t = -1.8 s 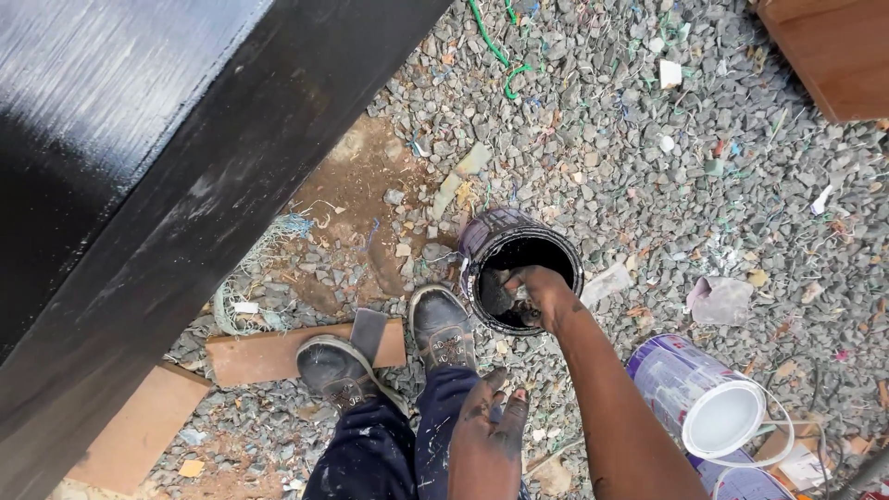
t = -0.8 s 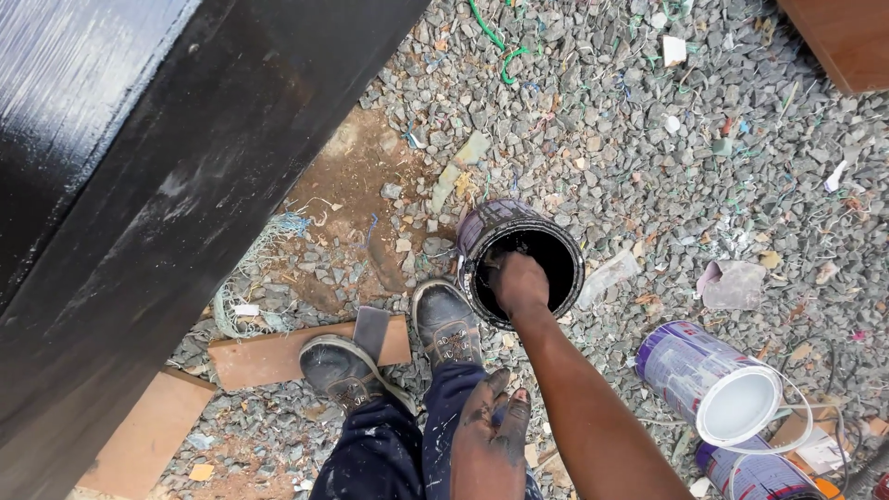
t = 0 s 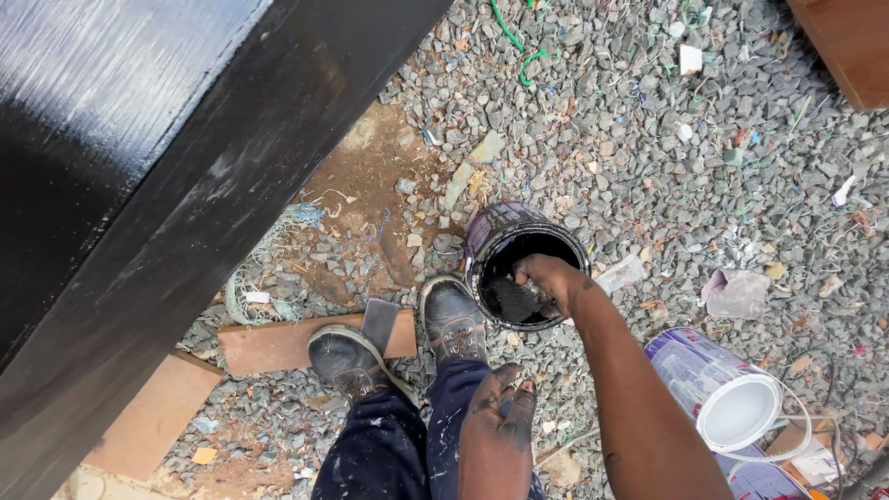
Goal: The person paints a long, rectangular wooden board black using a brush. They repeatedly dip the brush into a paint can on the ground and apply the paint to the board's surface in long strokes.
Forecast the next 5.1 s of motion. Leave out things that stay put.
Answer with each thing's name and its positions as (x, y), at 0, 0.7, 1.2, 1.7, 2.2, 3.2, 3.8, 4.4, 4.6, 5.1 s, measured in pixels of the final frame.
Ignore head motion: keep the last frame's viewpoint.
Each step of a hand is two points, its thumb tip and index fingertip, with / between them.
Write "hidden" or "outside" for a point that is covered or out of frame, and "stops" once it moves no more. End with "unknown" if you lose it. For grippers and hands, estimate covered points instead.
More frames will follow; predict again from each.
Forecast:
black paint-soaked sponge brush: (515, 297) (522, 292) (551, 261) (543, 233) (538, 231) (534, 283) (514, 296) (535, 243) (537, 227) (532, 224)
open purple can of black paint: (526, 267) (526, 267) (543, 246) (544, 248) (541, 248) (534, 247) (522, 246) (533, 240) stops
left hand: (526, 384)/(517, 363) (486, 325)/(480, 309) (520, 301)/(506, 285) (517, 295)/(505, 281) (501, 283)/(505, 284) (482, 281)/(497, 288) (466, 283)/(480, 283) (503, 284)/(493, 260) (506, 285)/(493, 257) (493, 281)/(493, 254)
right hand: (519, 280)/(515, 278) (535, 287)/(534, 297) (552, 273)/(554, 264) (549, 242)/(549, 239) (543, 239)/(539, 241) (537, 264)/(540, 263) (516, 284)/(511, 290) (538, 259)/(544, 244) (538, 240)/(537, 229) (534, 228)/(533, 231)

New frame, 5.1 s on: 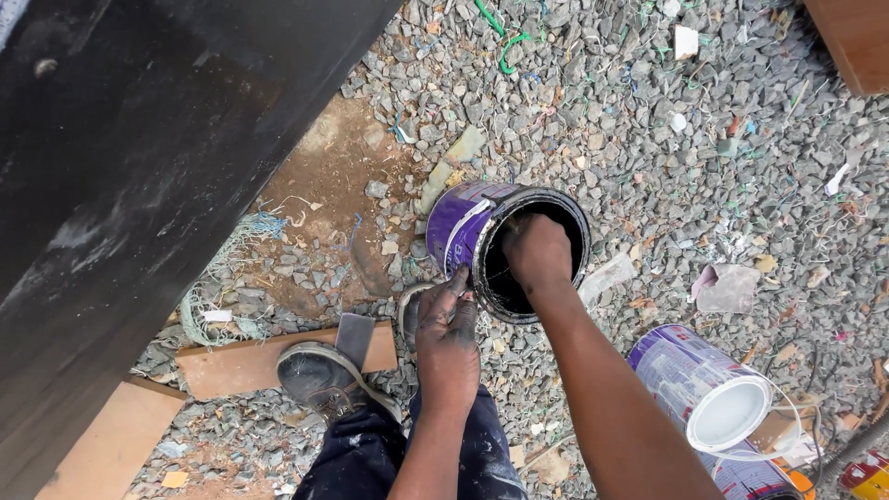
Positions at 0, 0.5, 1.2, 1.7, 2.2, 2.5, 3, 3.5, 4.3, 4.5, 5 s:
black paint-soaked sponge brush: (511, 231) (510, 275) (519, 296) (515, 315) outside outside outside outside hidden hidden hidden
open purple can of black paint: (510, 249) (509, 246) (505, 248) (490, 251) (479, 260) stops
left hand: (466, 303)/(467, 271) (462, 296)/(468, 269) (453, 303)/(451, 270) (435, 336)/(433, 295) outside outside outside outside outside outside outside
right hand: (513, 235)/(512, 237) (521, 260)/(510, 247) (512, 267)/(514, 266) (524, 293)/(509, 292) outside outside unknown

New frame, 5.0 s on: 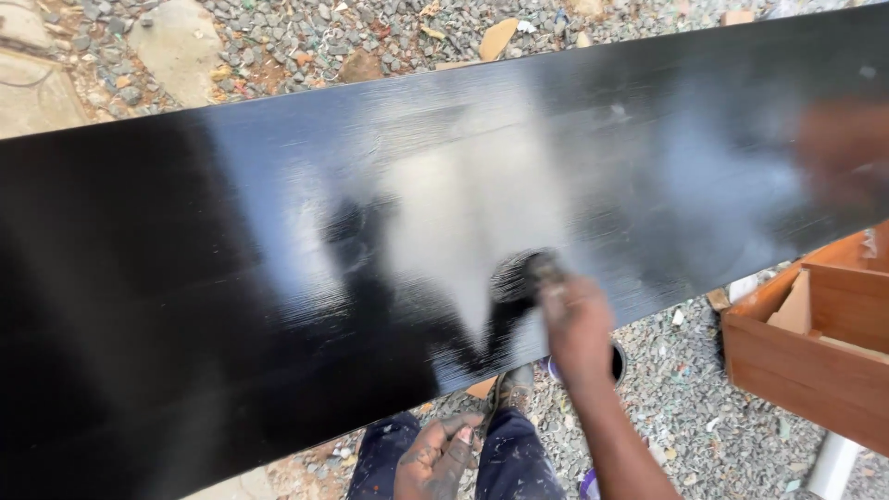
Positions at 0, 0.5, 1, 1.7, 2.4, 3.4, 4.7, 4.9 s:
black paint-soaked sponge brush: (543, 272) (629, 240) (613, 261) (558, 264) (518, 273) (766, 185) (572, 415) (630, 428)
left hand: (465, 431)/(481, 420) (493, 392)/(501, 380) (604, 403)/(605, 386) (555, 361)/(558, 349) (582, 389)/(588, 373) (707, 322)/(709, 314) outside/(571, 484) (654, 499)/(644, 489)
right hand: (535, 292)/(542, 289) (637, 255)/(637, 254) (614, 263)/(615, 250) (565, 284)/(555, 267) (514, 269)/(515, 268) (766, 192)/(767, 183) (575, 423)/(575, 410) (634, 441)/(639, 437)

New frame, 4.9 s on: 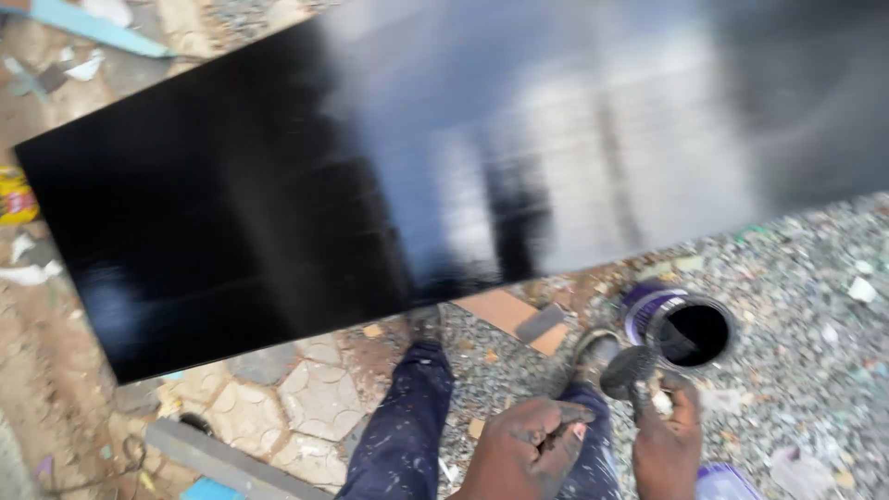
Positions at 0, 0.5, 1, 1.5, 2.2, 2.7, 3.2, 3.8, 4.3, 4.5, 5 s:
black paint-soaked sponge brush: (633, 374) (760, 413) (685, 324) (676, 315) (669, 327) (677, 317) (674, 316) (668, 327) (670, 338) (679, 337) (668, 344)
left hand: (579, 424)/(588, 420) (776, 480)/(767, 468) (698, 394)/(692, 391) (672, 418)/(672, 416) (688, 399)/(689, 405) (694, 401)/(695, 405) (701, 396)/(673, 386) (686, 393)/(672, 382) stops
right hand: (633, 388)/(647, 386) (771, 420)/(758, 412) (687, 333)/(690, 321) (677, 322)/(677, 311) (683, 329)/(683, 330) (682, 314)/(682, 316) (669, 320)/(667, 326) (674, 331)/(670, 338) (680, 330)/(679, 326) (685, 327)/(690, 327) (675, 329)/(670, 332)

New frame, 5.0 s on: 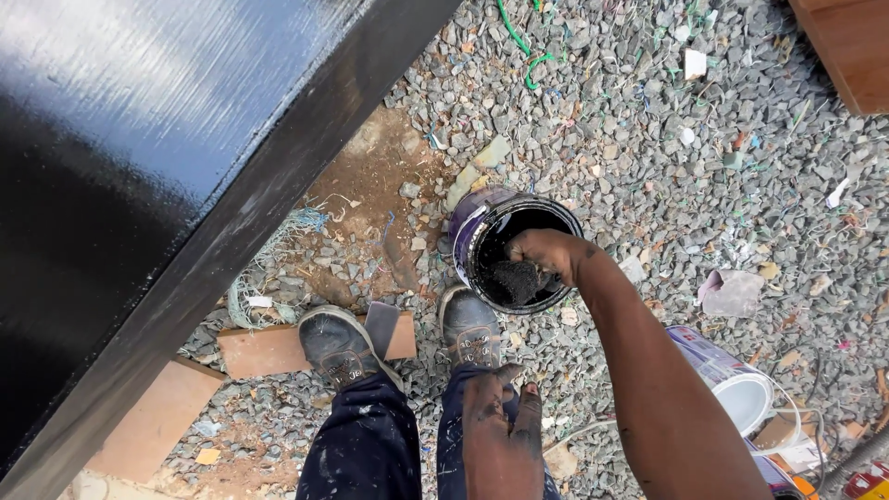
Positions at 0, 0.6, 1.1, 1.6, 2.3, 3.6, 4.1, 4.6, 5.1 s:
black paint-soaked sponge brush: (518, 279) (512, 281) (514, 284) (544, 443) outside outside outside outside outside
left hand: (530, 389)/(522, 370) (528, 389)/(520, 372) (518, 388)/(510, 370) outside outside outside outside unknown
right hand: (513, 257)/(515, 259) (511, 257)/(520, 255) (515, 265)/(513, 255) (598, 456)/(604, 453) outside outside outside unknown

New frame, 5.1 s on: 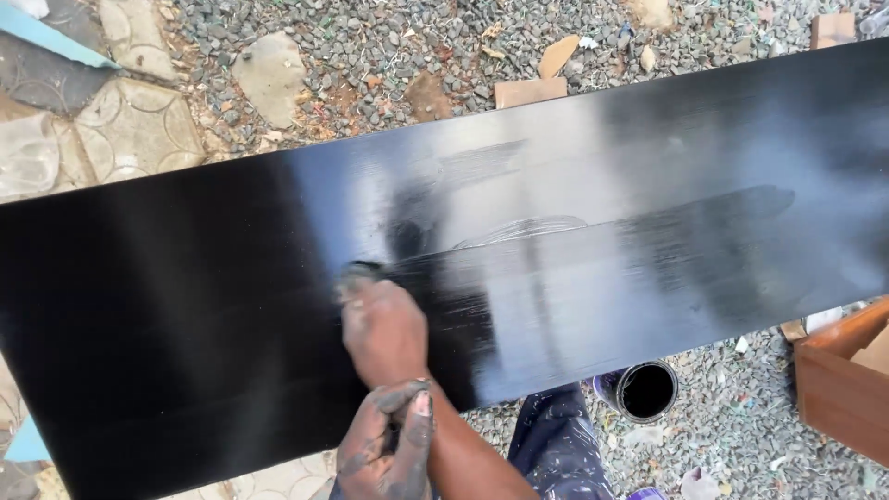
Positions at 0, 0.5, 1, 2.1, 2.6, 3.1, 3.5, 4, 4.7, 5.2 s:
black paint-soaked sponge brush: (357, 283) (672, 219) (633, 218) (802, 161) (481, 208) (498, 165) (732, 138) (642, 144) (413, 256) (669, 418)
left hand: (423, 402)/(428, 391) (611, 340)/(613, 334) (611, 333)/(610, 326) (683, 284)/(678, 280) (467, 308)/(474, 300) (478, 288)/(482, 281) (701, 251)/(697, 250) (608, 273)/(610, 267) (427, 403)/(438, 395) (649, 465)/(646, 464)
right hand: (364, 292)/(362, 287) (680, 239)/(671, 215) (633, 215)/(637, 208) (793, 161)/(796, 153) (480, 211)/(475, 200) (506, 182)/(495, 167) (733, 153)/(728, 138) (643, 135)/(646, 137) (415, 268)/(435, 243) (677, 423)/(676, 420)

